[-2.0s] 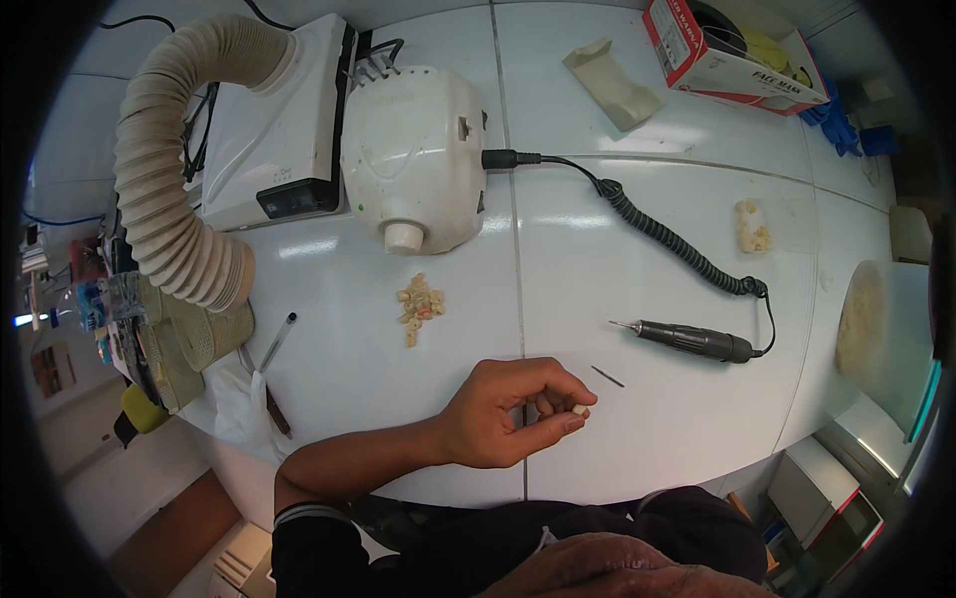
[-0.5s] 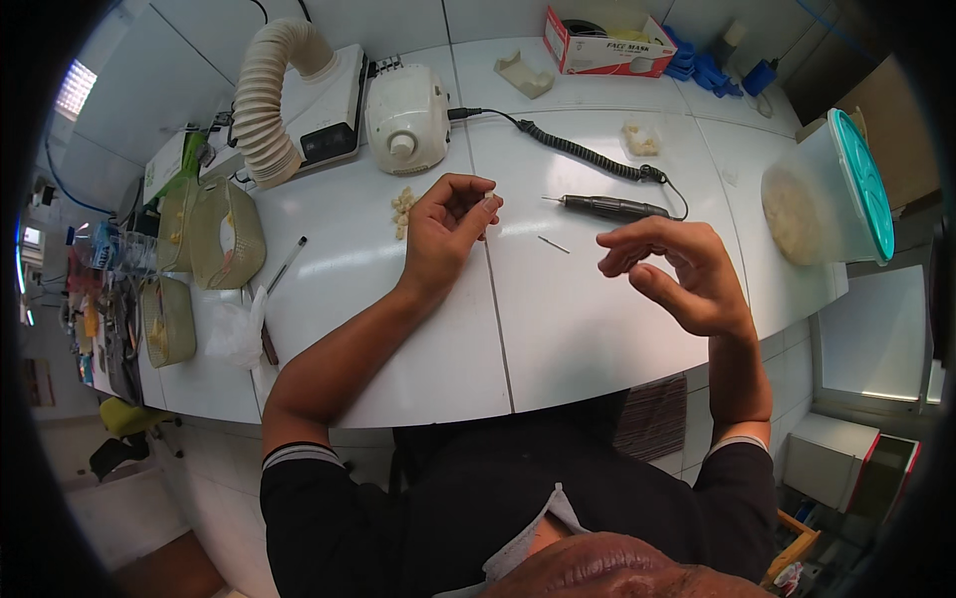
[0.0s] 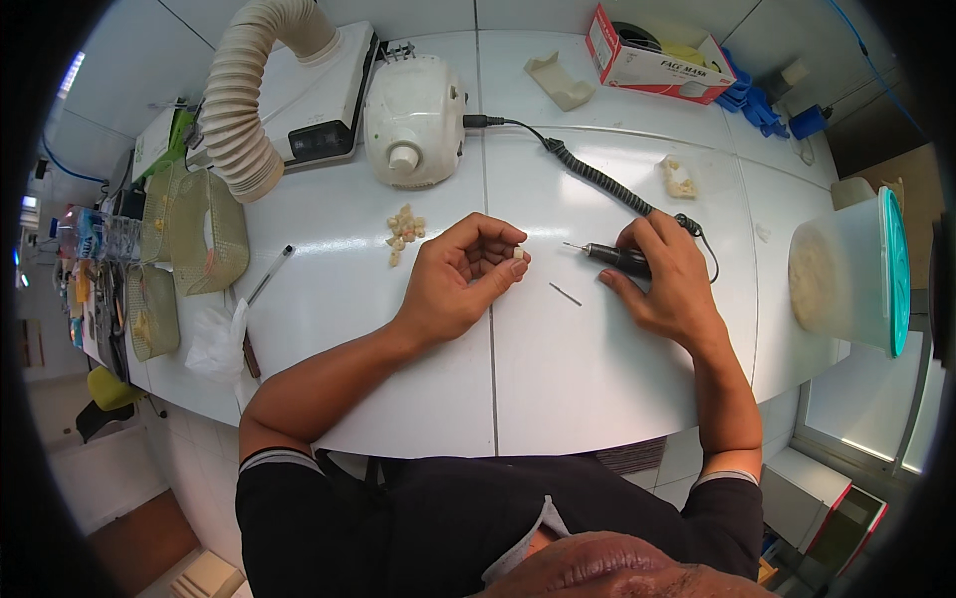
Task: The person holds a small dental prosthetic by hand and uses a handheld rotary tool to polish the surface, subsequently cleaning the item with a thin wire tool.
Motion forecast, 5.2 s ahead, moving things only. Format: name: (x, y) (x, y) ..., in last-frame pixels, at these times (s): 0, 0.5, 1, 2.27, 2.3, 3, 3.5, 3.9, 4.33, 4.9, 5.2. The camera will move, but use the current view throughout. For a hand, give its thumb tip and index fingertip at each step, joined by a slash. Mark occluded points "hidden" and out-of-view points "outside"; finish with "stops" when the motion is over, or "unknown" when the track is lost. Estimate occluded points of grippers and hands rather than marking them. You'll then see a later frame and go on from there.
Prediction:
small ivory dental crown: (518, 253) (530, 191) (535, 223) (540, 240) stops
black corded rotary handpiece: (621, 259) (599, 223) (590, 224) (583, 254) stops
left hand: (519, 267)/(518, 241) (537, 210)/(531, 192) (534, 234)/(532, 211) (539, 250)/(535, 231) (539, 251)/(535, 232) stops
right hand: (609, 276)/(628, 246) (597, 240)/(613, 218) (595, 237)/(604, 217) (579, 265)/(607, 258) stops

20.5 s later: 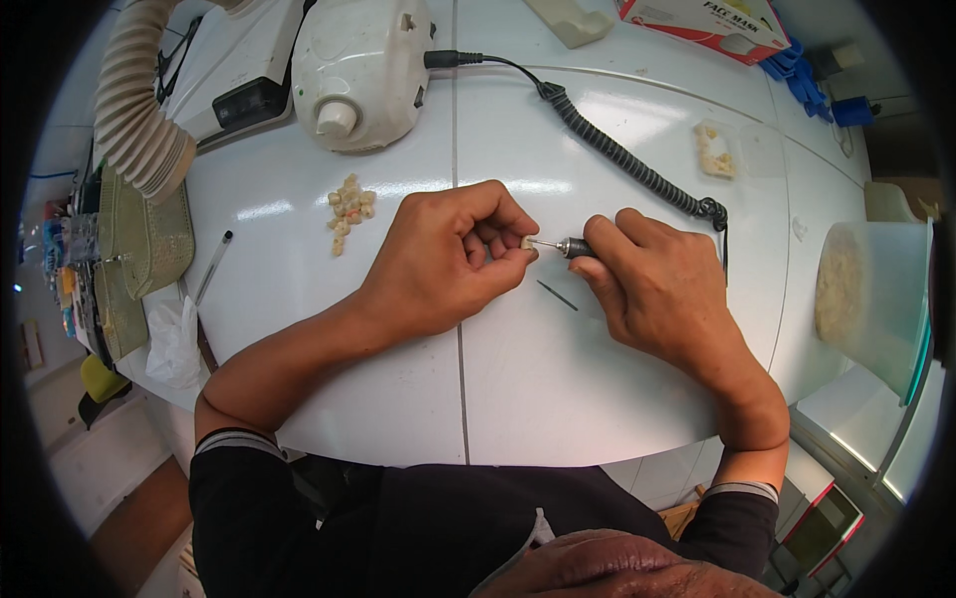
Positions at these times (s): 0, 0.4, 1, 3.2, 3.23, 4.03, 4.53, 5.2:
left hand: (526, 257)/(522, 236) (528, 259)/(522, 239) (527, 260)/(521, 240) (525, 260)/(519, 239) (525, 258)/(519, 238) (525, 249)/(529, 217) (523, 249)/(522, 227) (525, 250)/(524, 229)
right hand: (574, 268)/(604, 254) (573, 271)/(603, 253) (574, 270)/(603, 255) (585, 253)/(615, 243) (585, 252)/(614, 243) (583, 255)/(615, 248) stops

